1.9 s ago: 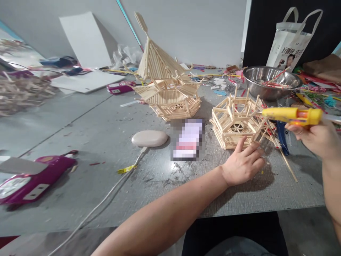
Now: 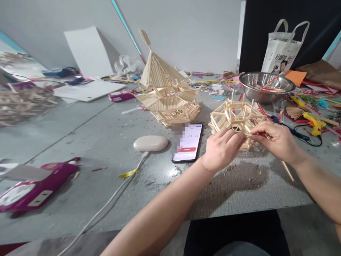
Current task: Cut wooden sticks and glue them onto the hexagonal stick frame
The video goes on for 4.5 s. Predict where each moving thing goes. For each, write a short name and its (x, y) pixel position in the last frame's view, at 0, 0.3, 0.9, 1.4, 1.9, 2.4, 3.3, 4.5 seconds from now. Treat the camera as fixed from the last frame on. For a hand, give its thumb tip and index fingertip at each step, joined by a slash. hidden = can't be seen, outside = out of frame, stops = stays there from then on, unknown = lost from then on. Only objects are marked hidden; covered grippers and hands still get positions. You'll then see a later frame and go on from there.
short wooden stick: (246, 134) (242, 124) (239, 121) stops
left hand: (244, 140)/(243, 138) (239, 133)/(235, 118) (234, 127)/(229, 117) (233, 122)/(230, 118) stops
right hand: (251, 139)/(249, 138) (250, 127)/(251, 129) (243, 121)/(245, 123) (244, 121)/(246, 123) (247, 121)/(249, 121) (246, 121)/(247, 121) (249, 120)/(248, 120) (249, 120)/(248, 120)

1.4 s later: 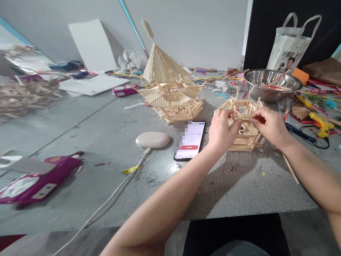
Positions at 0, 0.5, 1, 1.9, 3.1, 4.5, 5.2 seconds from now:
left hand: (238, 121)/(234, 117) (238, 120)/(233, 116) (238, 120)/(233, 116) (237, 119)/(233, 116) (237, 119)/(233, 116) (229, 127)/(229, 117) (231, 126)/(229, 115)
right hand: (249, 120)/(251, 122) (252, 120)/(254, 121) (251, 120)/(252, 121) (255, 119)/(254, 120) (254, 119)/(253, 119) (239, 119)/(241, 123) (264, 110)/(257, 109)

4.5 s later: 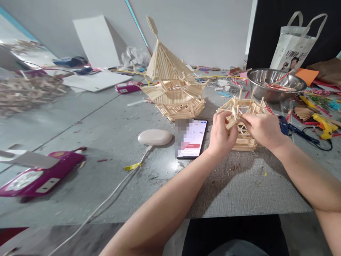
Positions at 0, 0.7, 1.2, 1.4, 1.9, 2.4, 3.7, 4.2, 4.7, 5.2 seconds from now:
hexagonal stick frame: (242, 126) (243, 125) (240, 123) (241, 122) (236, 118) (236, 118) (241, 122) (242, 123) (246, 124) (242, 121)
thin wooden stick: hidden hidden hidden hidden hidden hidden (268, 131) (269, 131) (281, 118) (273, 108)
left hand: (232, 127)/(232, 116) (234, 126)/(232, 114) (225, 120)/(219, 109) (224, 121)/(218, 110) (219, 120)/(210, 108) (223, 121)/(211, 110) (224, 124)/(213, 114) (223, 122)/(215, 113) (232, 127)/(234, 120) (242, 134)/(245, 129)
right hand: (242, 119)/(244, 123) (267, 110)/(260, 109) (261, 115)/(256, 115) (259, 114)/(257, 117) (263, 111)/(260, 111) (266, 137)/(266, 137) (273, 131)/(269, 132) (271, 138)/(269, 138) (291, 108)/(294, 109) (291, 109)/(296, 109)

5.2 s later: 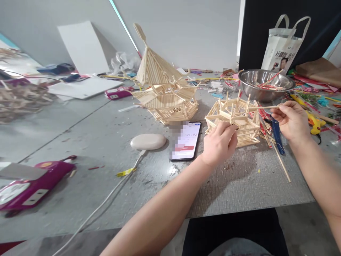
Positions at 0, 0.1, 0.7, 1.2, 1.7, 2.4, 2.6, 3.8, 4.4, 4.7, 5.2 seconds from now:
blue cutting pliers: (277, 132) (277, 132) (277, 132) (277, 132) (277, 132) (277, 132) (277, 132) (277, 132) (278, 128) (277, 125) (291, 97)
thin wooden stick: (263, 107) (255, 112) (249, 115) (248, 115) (248, 115) (245, 117) (245, 117) (250, 135) (252, 136) stops
long wooden stick: (281, 164) (281, 164) (281, 164) (281, 164) (281, 164) (281, 164) (281, 164) (281, 164) (281, 164) (271, 157) (262, 151)
left hand: (233, 133)/(236, 129) (235, 135)/(237, 128) (243, 135)/(236, 119) (243, 134)/(235, 117) (243, 134)/(235, 117) (242, 133)/(235, 117) (242, 133)/(234, 117) (247, 140)/(244, 143) (235, 131)/(233, 135) (234, 133)/(234, 136) (243, 141)/(244, 142)
right hand: (279, 107)/(284, 107) (271, 111)/(277, 110) (261, 114)/(268, 113) (259, 114)/(264, 113) (253, 117)/(253, 116) (248, 117)/(249, 119) (248, 116)/(249, 118) (253, 140)/(253, 140) (269, 136)/(278, 135) (275, 134)/(280, 126) (295, 117)/(294, 117)

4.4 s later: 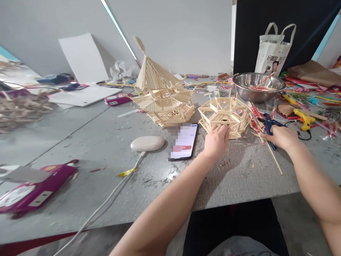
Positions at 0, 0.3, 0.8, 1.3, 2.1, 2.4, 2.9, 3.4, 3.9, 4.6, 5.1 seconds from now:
blue cutting pliers: (270, 126) (269, 123) (278, 96) (274, 92) (284, 112) (280, 119) (278, 129) (269, 134) (270, 137) (271, 144) (270, 145)
thin wooden stick: (244, 133) (244, 133) (245, 134) (253, 137) (261, 144) (257, 124) (258, 119) (260, 121) (259, 124) (257, 140) (257, 138)
long wooden stick: (274, 157) (263, 152) (252, 145) stops
left hand: (229, 129)/(228, 134) (228, 131)/(229, 134) (236, 138)/(238, 139) (242, 139)/(243, 143) (250, 145)/(251, 149) (251, 130)/(252, 136) (256, 125)/(256, 132) (256, 127)/(257, 133) (256, 129)/(257, 135) (258, 138)/(256, 141) (256, 140)/(256, 143)
right hand: (263, 134)/(272, 133) (269, 132)/(273, 125) (283, 114)/(283, 115) (287, 123)/(281, 119) (272, 123)/(266, 118) (281, 133)/(285, 122) (285, 143)/(282, 131) (280, 147)/(275, 136) (281, 150)/(278, 145) (275, 156)/(283, 160) (273, 155)/(281, 160)

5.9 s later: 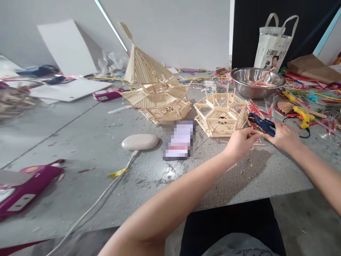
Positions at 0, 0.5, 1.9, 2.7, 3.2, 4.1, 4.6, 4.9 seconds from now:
yellow hot glue gun: (304, 117) (304, 117) (304, 117) (304, 117) (304, 117) (304, 117) (303, 115) (315, 104)
thin wooden stick: (255, 133) (217, 118) (228, 114) (230, 113) (230, 113) hidden hidden hidden
left hand: (258, 137)/(257, 141) (213, 121)/(214, 122) (219, 125)/(222, 117) (229, 125)/(224, 112) (229, 125)/(224, 112) (231, 129)/(230, 129) (235, 146)/(234, 147) (235, 148)/(235, 149)
right hand: (263, 134)/(274, 125) (250, 122)/(247, 118) (236, 113)/(235, 114) (235, 114)/(236, 110) (234, 112)/(236, 111) (303, 103)/(305, 107) (296, 116)/(306, 120) (309, 106)/(311, 113)

